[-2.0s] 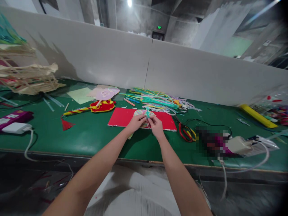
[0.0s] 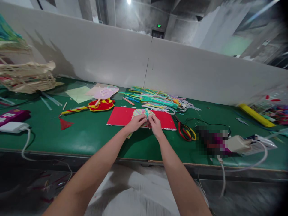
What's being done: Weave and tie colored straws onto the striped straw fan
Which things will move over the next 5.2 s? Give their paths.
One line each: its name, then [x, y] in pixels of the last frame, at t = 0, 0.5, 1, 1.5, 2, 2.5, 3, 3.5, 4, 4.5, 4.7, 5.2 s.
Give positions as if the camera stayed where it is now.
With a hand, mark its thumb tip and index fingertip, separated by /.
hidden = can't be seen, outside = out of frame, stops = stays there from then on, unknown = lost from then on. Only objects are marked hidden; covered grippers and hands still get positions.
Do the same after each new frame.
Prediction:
left hand: [148, 119]/[145, 123] [145, 116]/[145, 116] [146, 117]/[146, 116] [147, 117]/[147, 116] [147, 116]/[147, 117] [144, 118]/[145, 119] stops

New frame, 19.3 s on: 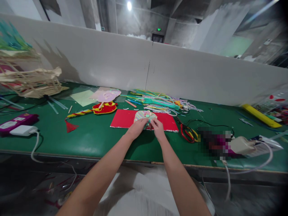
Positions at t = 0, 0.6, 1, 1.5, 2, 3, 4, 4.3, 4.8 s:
teal woven straw piece: [149, 121] [150, 119] [150, 118] [151, 114] stops
left hand: [147, 124]/[150, 121] [147, 121]/[149, 118] [147, 121]/[149, 119] [145, 120]/[148, 115] [146, 122]/[148, 119] stops

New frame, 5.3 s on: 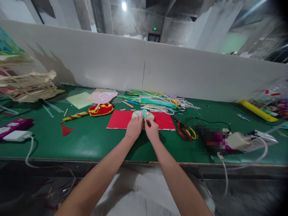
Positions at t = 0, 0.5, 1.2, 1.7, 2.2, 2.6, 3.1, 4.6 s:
left hand: [142, 121]/[142, 121] [142, 121]/[142, 123] [142, 118]/[141, 117] [138, 115]/[139, 113] [141, 120]/[142, 119] [142, 121]/[143, 119] [142, 120]/[143, 117] [142, 123]/[145, 121]

